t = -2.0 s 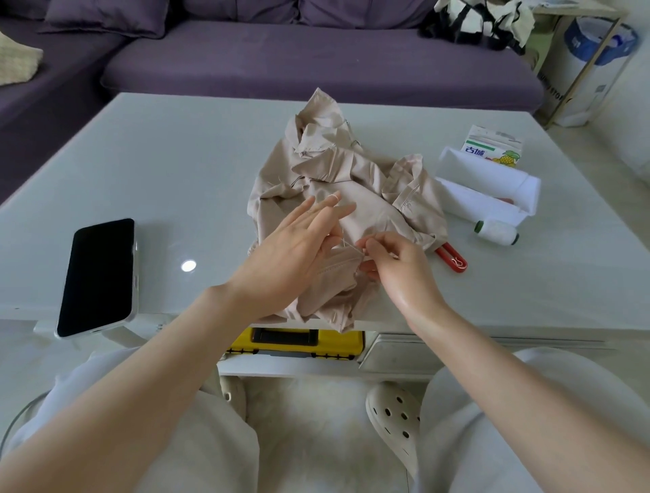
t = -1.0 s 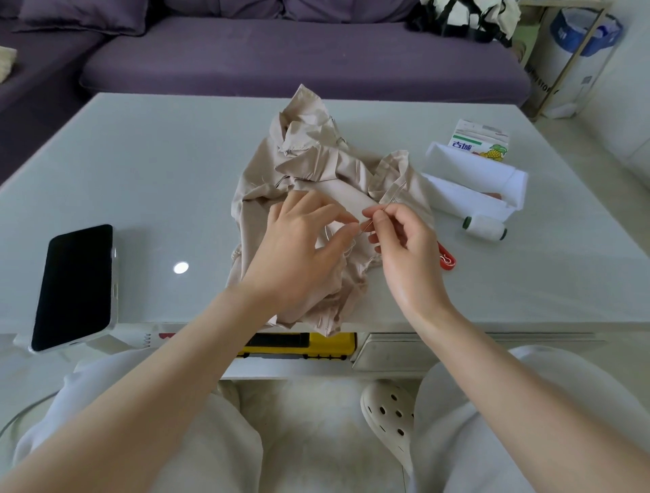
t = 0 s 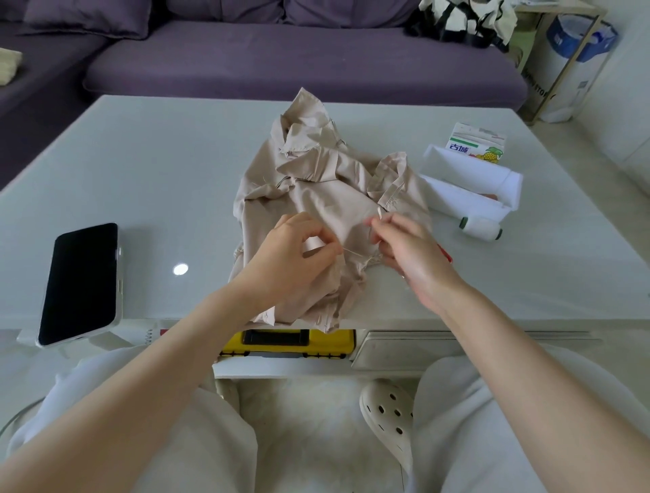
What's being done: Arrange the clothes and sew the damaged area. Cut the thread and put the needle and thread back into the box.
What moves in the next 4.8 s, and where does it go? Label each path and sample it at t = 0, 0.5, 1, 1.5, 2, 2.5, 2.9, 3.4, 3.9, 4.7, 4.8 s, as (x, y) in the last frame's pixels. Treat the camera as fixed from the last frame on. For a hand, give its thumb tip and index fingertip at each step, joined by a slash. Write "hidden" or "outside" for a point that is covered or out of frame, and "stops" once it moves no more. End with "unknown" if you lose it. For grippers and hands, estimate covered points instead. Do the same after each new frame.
red thread snips: (444, 252) (444, 252) (444, 252) (444, 252) (444, 252) (433, 246) (435, 249) (424, 242) (364, 282) (362, 278) (361, 277)
sewing needle with white thread: (380, 215) (368, 228) (406, 214) (417, 223) (362, 259) hidden hidden hidden hidden hidden hidden
left hand: (339, 243)/(340, 253) (339, 246)/(340, 258) (352, 296)/(348, 301) (348, 314)/(338, 321) (344, 258)/(342, 267) (345, 243)/(340, 258) (339, 239)/(340, 252) (334, 228)/(338, 241) (340, 227)/(342, 238) (342, 238)/(350, 247) (343, 238)/(352, 246)
right hand: (372, 220)/(366, 233) (353, 232)/(351, 247) (391, 217)/(402, 240) (404, 223)/(410, 244) (363, 254)/(364, 264) (434, 248)/(441, 226) (449, 258)/(456, 246) (422, 240)/(411, 240) (360, 273)/(337, 286) (355, 266)/(340, 283) (353, 267)/(335, 276)

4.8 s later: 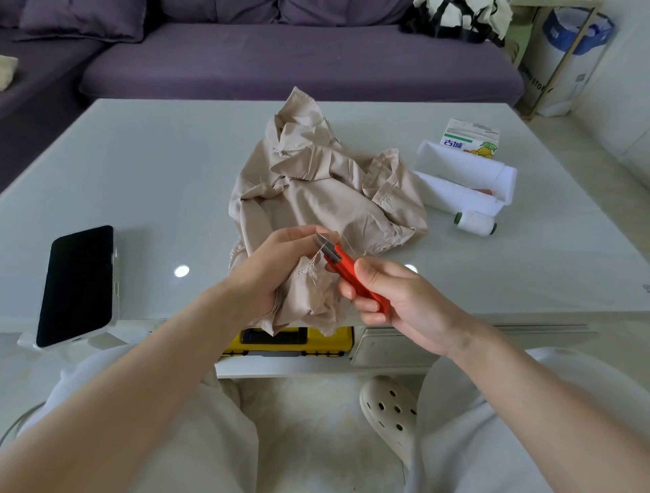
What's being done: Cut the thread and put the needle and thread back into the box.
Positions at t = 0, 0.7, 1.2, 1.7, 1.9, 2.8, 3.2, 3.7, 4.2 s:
red thread snips: (351, 273) (349, 278) (360, 264) (420, 244) (429, 259) (465, 265) stops
sewing needle with white thread: hidden hidden hidden (354, 240) (359, 233) (428, 232) (446, 234) (433, 265) (389, 268)
left hand: (335, 236)/(345, 243) (332, 245)/(343, 249) (323, 222)/(325, 237) (344, 221)/(343, 230) (355, 220)/(353, 227) (368, 299)/(361, 301) (347, 324)/(344, 327) (342, 300)/(335, 302) (391, 254)/(393, 268)
right hand: (345, 264)/(327, 274) (344, 260)/(317, 272) (360, 252)/(328, 261) (414, 245)/(418, 239) (426, 261)/(434, 254) (435, 222)/(426, 224) (448, 226)/(440, 228) (433, 258)/(427, 272) (387, 269)/(377, 281)

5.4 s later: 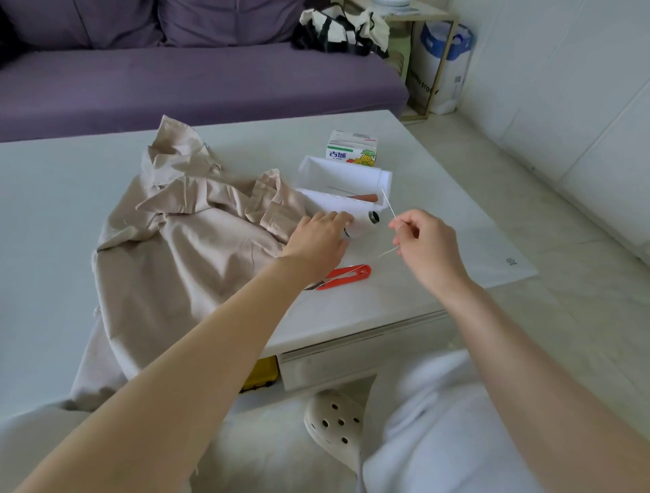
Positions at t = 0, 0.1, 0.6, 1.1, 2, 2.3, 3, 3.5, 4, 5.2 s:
red thread snips: (338, 278) (338, 278) (338, 278) (338, 278) (338, 278) (338, 278) (338, 278) (338, 278) (353, 272) (397, 198)
spool of white thread: (361, 224) (370, 232) (385, 236) (352, 226) (344, 215) (338, 207) (331, 213) (331, 216) (326, 201) (323, 207)
sewing needle with white thread: (389, 204) (394, 206) (415, 230) (382, 241) (362, 231) (354, 216) (346, 218) (337, 212) hidden hidden
white plastic box: (343, 187) (343, 187) (343, 187) (343, 187) (343, 187) (343, 187) (343, 187) (343, 187) (345, 190) (353, 214)
left hand: (344, 231)/(350, 211) (350, 233)/(352, 208) (379, 243)/(376, 220) (353, 230)/(339, 225) (348, 220)/(334, 220) (342, 204)/(328, 210) (333, 217)/(317, 218) (333, 220)/(318, 216) (318, 200)/(313, 190) (323, 202)/(319, 186)
right hand: (404, 223)/(389, 225) (408, 223)/(392, 227) (430, 231)/(412, 230) (401, 238)/(385, 245) (380, 236)/(367, 243) (380, 231)/(364, 235) (374, 235)/(359, 238) (357, 238)/(354, 235) (365, 274)/(365, 264) (400, 210)/(399, 214)

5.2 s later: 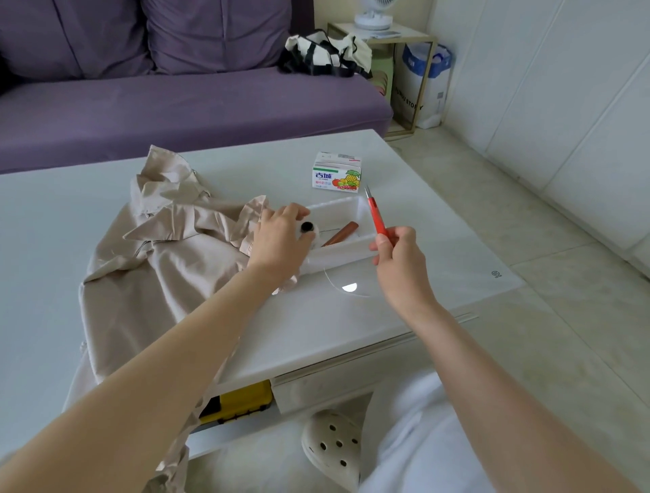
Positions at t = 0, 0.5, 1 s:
red thread snips: (378, 220) (345, 210) (342, 235)
white plastic box: (338, 235) (325, 236) (330, 235)
left hand: (308, 225)/(303, 209) (305, 243)/(305, 242) (301, 241)/(305, 241)
right hand: (383, 230)/(381, 235) (353, 215)/(358, 207) (325, 270)/(334, 267)

